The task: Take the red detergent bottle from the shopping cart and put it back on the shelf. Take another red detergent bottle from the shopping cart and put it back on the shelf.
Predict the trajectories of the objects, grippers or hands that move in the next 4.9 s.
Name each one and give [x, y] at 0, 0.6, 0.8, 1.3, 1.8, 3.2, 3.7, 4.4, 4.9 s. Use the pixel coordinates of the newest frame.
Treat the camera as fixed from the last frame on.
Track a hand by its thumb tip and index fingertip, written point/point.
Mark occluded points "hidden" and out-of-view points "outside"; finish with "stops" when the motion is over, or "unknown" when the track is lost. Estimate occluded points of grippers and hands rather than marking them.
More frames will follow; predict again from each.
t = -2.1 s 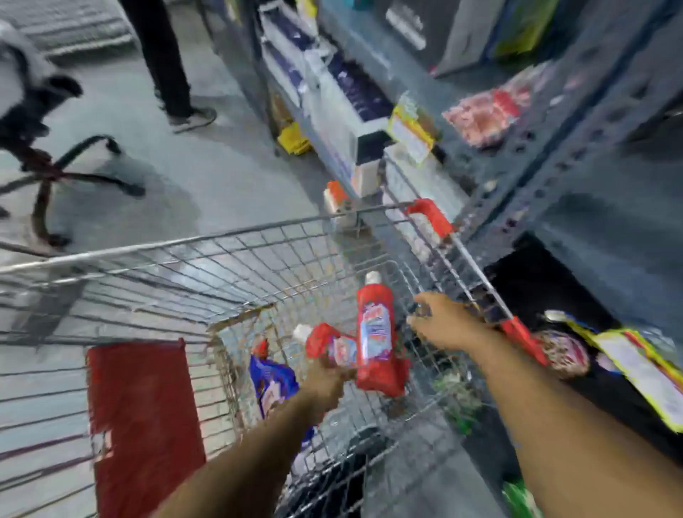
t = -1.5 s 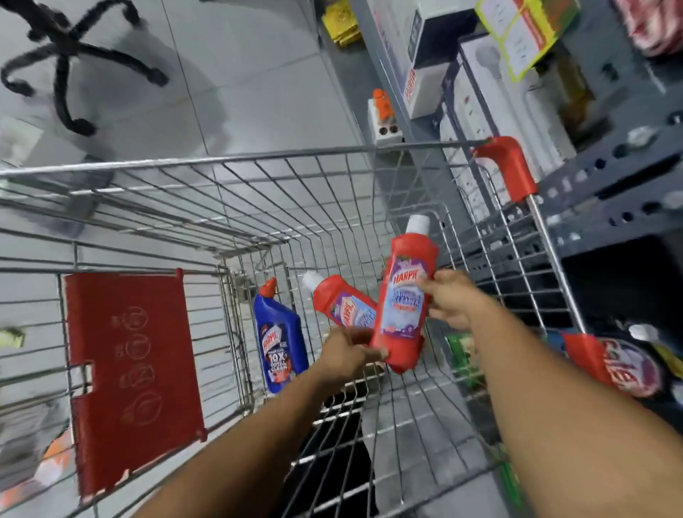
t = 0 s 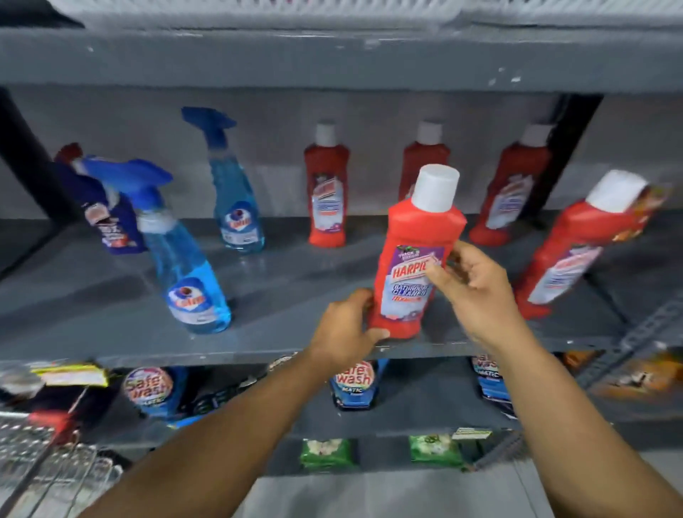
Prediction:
red Harpic bottle with white cap: [414, 260] [449, 249] [454, 249] hidden hidden hidden [440, 264] stops
red Harpic bottle with white cap: outside outside outside outside outside outside [299, 290] [377, 256] hidden
left hand: [386, 334]/[376, 302] [429, 313]/[415, 285] [408, 318]/[399, 282] outside outside outside [255, 306]/[244, 260] [308, 275]/[293, 239] outside
right hand: [425, 267]/[423, 244] [465, 252]/[461, 231] [470, 258]/[480, 227] [176, 393]/[169, 380] outside outside [289, 361]/[300, 339] [364, 320]/[384, 288] [30, 484]/[29, 457]

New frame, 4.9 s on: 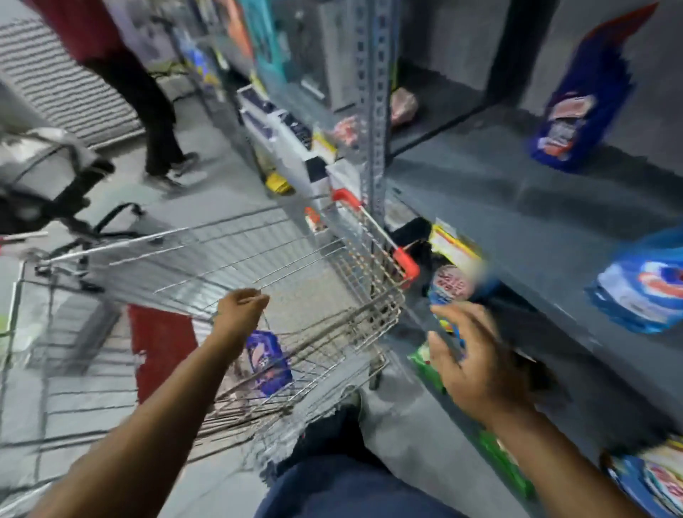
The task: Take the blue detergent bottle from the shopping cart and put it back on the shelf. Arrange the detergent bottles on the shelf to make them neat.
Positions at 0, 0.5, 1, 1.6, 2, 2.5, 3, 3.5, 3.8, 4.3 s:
blue Harpic bottle with orange cap: [268, 361] [263, 355] [269, 365] [311, 246] [486, 184] [529, 197] [493, 176] [473, 177] stops
left hand: [268, 300]/[264, 296] [242, 332]/[240, 340] [247, 356]/[251, 357] [284, 245]/[294, 233] [453, 196]/[470, 165] [469, 220]/[511, 187] [443, 204]/[481, 175] [506, 256]/[542, 213] [564, 288]/[642, 249] outside
right hand: [432, 330]/[433, 306] [278, 353]/[283, 342] [270, 360]/[274, 358] [324, 264]/[324, 242] [491, 220]/[515, 188] [512, 247]/[551, 215] [489, 207]/[510, 195] [631, 337]/outside [626, 325]/[680, 304] outside

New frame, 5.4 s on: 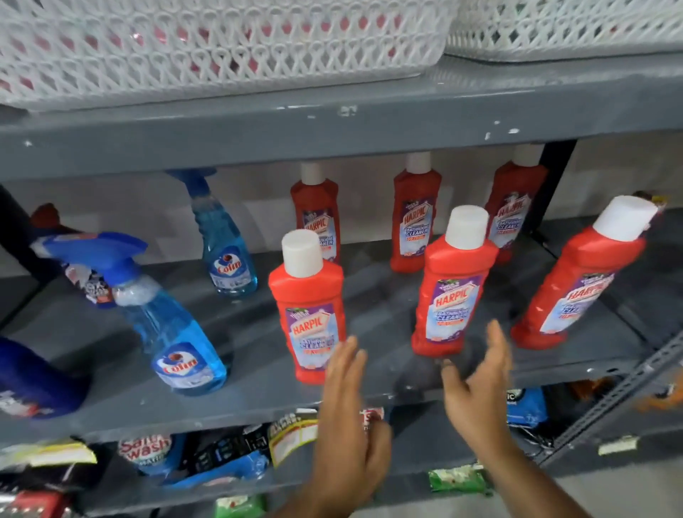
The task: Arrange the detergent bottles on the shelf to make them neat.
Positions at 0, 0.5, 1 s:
red Harpic bottle with white cap: [452, 288] [435, 295] [430, 295]
left hand: [371, 417]/[361, 346] [446, 387]/[431, 325] [553, 369]/[522, 316]
right hand: [444, 364]/[485, 322] [453, 371]/[456, 313] [569, 366]/[563, 317]

